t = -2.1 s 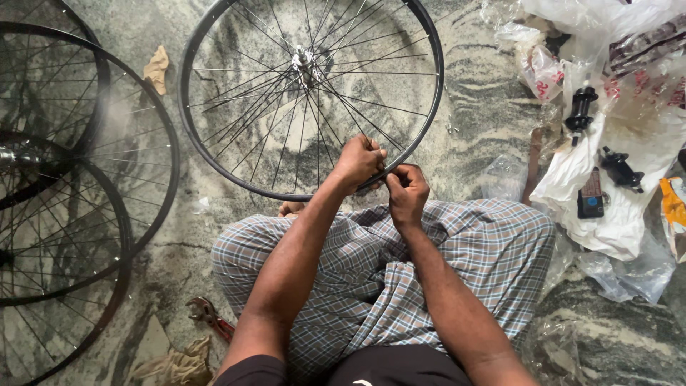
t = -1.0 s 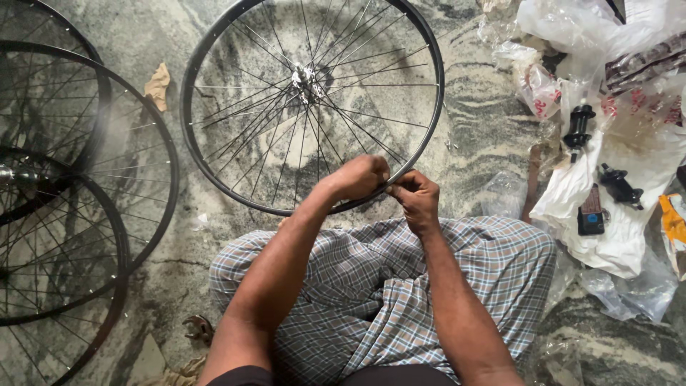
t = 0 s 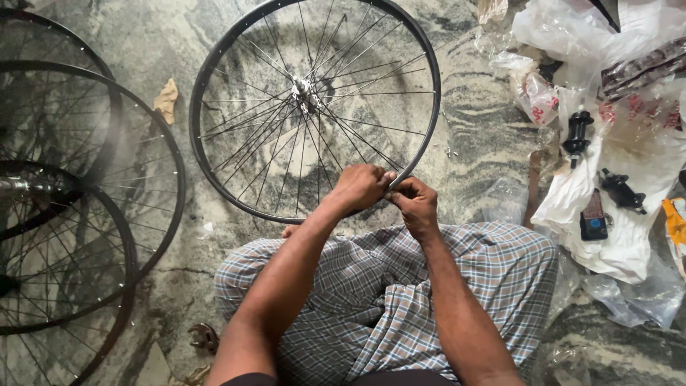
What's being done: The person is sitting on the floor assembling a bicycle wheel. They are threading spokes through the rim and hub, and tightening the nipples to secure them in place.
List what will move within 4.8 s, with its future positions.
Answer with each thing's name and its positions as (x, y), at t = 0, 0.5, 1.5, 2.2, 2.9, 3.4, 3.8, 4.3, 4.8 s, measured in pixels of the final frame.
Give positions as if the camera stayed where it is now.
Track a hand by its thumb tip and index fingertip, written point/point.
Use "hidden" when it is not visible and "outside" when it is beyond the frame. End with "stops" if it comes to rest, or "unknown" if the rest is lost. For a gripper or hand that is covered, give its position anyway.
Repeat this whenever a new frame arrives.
black bicycle wheel with silver hub: (312, 101) (311, 94) (315, 101) (301, 98) (298, 101) (310, 92) stops
left hand: (386, 171)/(371, 186) (383, 182)/(382, 188) (388, 171)/(378, 183) (378, 179)/(375, 175) (374, 187)/(372, 187) (384, 177)/(380, 182) (387, 173)/(384, 181) (379, 178)/(383, 181) (388, 174)/(381, 184)
right hand: (388, 192)/(390, 189) (387, 192)/(389, 189) (389, 193)/(391, 191) (376, 206)/(370, 206) (414, 180)/(412, 172) (394, 192)/(394, 188) (392, 189)/(396, 187) (387, 190)/(394, 187) (387, 190)/(389, 187)

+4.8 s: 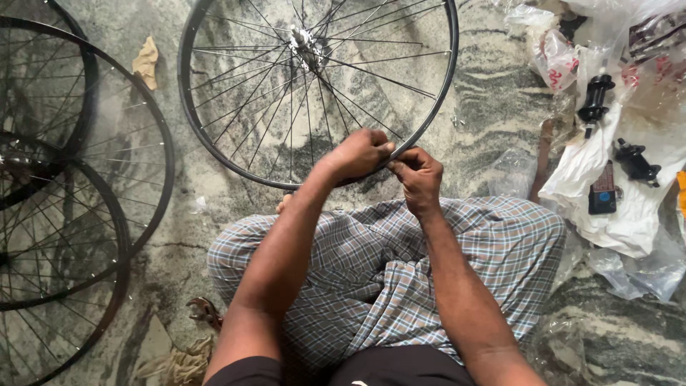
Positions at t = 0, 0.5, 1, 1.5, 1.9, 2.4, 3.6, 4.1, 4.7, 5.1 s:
black bicycle wheel with silver hub: (314, 55) (313, 56) (311, 54) (313, 57) (313, 52) (309, 60) (303, 81) (307, 85) (316, 89) (315, 78)
left hand: (395, 145)/(386, 156) (389, 149)/(378, 160) (392, 152)/(388, 161) (387, 143)/(378, 154) (391, 154)/(387, 160) (385, 159)/(369, 174) (340, 142)/(324, 145) (338, 101)/(344, 101) (333, 98)/(343, 99) (335, 95)/(342, 101)
right hand: (392, 163)/(395, 159) (390, 164)/(393, 161) (391, 161)/(393, 161) (392, 162)/(394, 161) (392, 162)/(394, 163) (395, 168)/(399, 170) (390, 126)/(392, 125) (347, 80)/(355, 78) (353, 107)/(369, 112) (350, 126)/(358, 121)

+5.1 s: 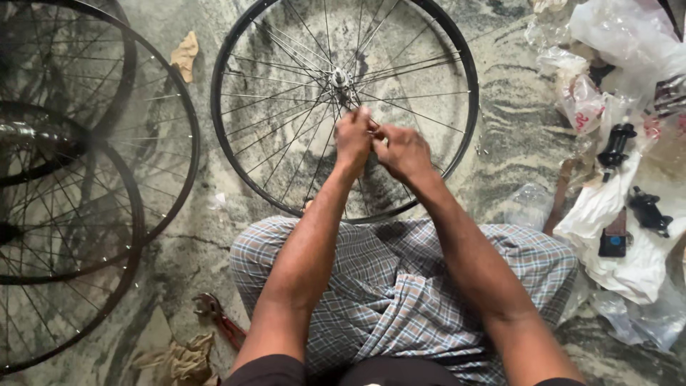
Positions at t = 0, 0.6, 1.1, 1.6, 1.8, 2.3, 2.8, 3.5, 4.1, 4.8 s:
black bicycle wheel with silver hub: (344, 93) (347, 98) (352, 88) (355, 79) stops
left hand: (361, 111)/(366, 118) (397, 194)/(390, 196) (412, 172)/(402, 172) (421, 169)/(410, 174) (420, 169)/(410, 172) (419, 169)/(409, 172) (420, 176)/(407, 175) (423, 177)/(410, 183) (424, 174)/(406, 184) (427, 177)/(412, 185)
right hand: (373, 144)/(381, 139) (441, 188)/(437, 180) (434, 190)/(436, 188) (422, 195)/(427, 192) (415, 195)/(419, 195) (417, 194)/(422, 194) (417, 191)/(424, 190) stops

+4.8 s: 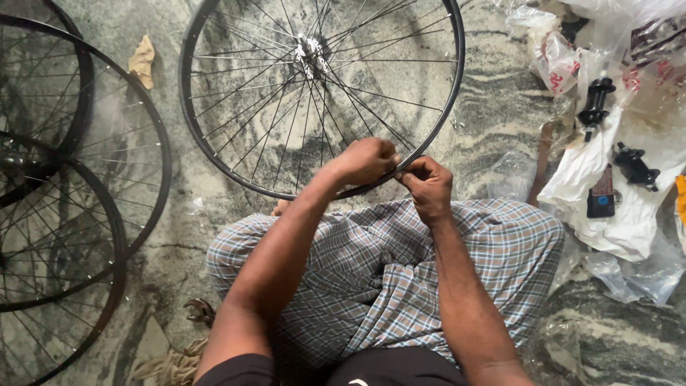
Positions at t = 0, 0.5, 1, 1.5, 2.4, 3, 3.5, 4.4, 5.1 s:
black bicycle wheel with silver hub: (318, 63) (318, 67) (313, 67) (300, 71) (312, 69) (313, 63) stops
left hand: (402, 157)/(390, 167) (396, 157)/(382, 168) (392, 153)/(372, 156) (390, 151)/(374, 152) (359, 170)/(357, 184) (392, 153)/(392, 162) (396, 154)/(393, 162) (395, 152)/(391, 163) (396, 157)/(389, 167)
right hand: (399, 172)/(402, 171) (399, 175)/(401, 171) (392, 179)/(394, 178) (361, 198)/(366, 198) (444, 160)/(438, 152) (413, 171)/(413, 165) (403, 171)/(406, 168) (397, 170)/(405, 167) (391, 174)/(395, 170)

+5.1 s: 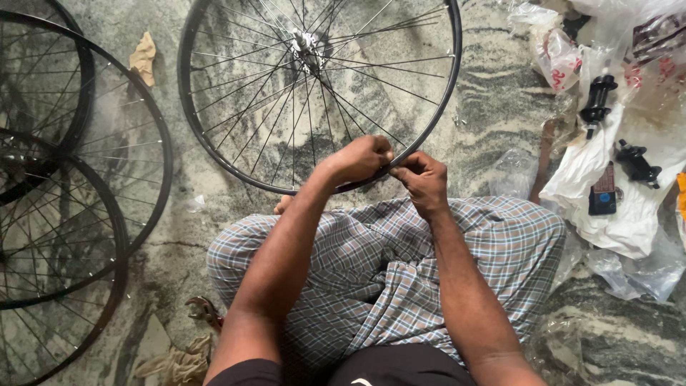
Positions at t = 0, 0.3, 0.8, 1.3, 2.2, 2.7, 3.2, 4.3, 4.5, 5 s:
left hand: (397, 153)/(390, 163) (397, 153)/(389, 162) (390, 150)/(378, 163) (390, 155)/(381, 164) (381, 159)/(381, 163) (385, 160)/(383, 165) (388, 159)/(384, 167) (389, 155)/(380, 167) (389, 160)/(383, 168) (381, 160)/(366, 173)
right hand: (393, 170)/(397, 166) (395, 168)/(397, 166) (391, 169)/(394, 164) (390, 171)/(392, 167) (390, 171)/(392, 169) (391, 172)/(393, 172) (390, 172)/(393, 171) (394, 170)/(395, 169) (394, 171)/(394, 170) (385, 179)/(386, 181)

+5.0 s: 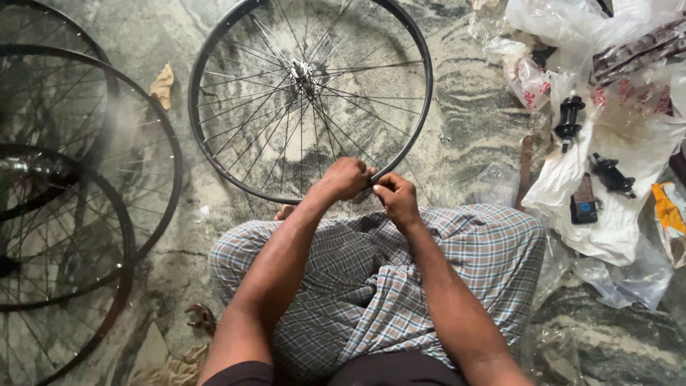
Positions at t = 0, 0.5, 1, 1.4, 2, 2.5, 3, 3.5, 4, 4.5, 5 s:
black bicycle wheel with silver hub: (309, 87) (306, 95) (299, 98) (301, 94) (302, 95) (301, 96) (301, 94) (292, 99) (297, 98) (303, 94) (300, 88)
left hand: (370, 170)/(357, 183) (339, 151)/(326, 147) (319, 106)/(326, 115) (315, 101)/(324, 107) (313, 105)/(322, 113) (312, 106)/(323, 113) (313, 106)/(323, 116) (318, 104)/(318, 106) (331, 125)/(333, 120) (363, 164)/(358, 167) (372, 155)/(365, 163)
right hand: (375, 188)/(376, 190) (383, 146)/(383, 145) (337, 101)/(353, 94) (333, 103)/(335, 108) (306, 67)/(303, 67) (300, 62)/(294, 68) (307, 56)/(311, 66) (373, 92)/(369, 98) (379, 180)/(377, 179) (409, 164)/(405, 156) (380, 180)/(379, 175)

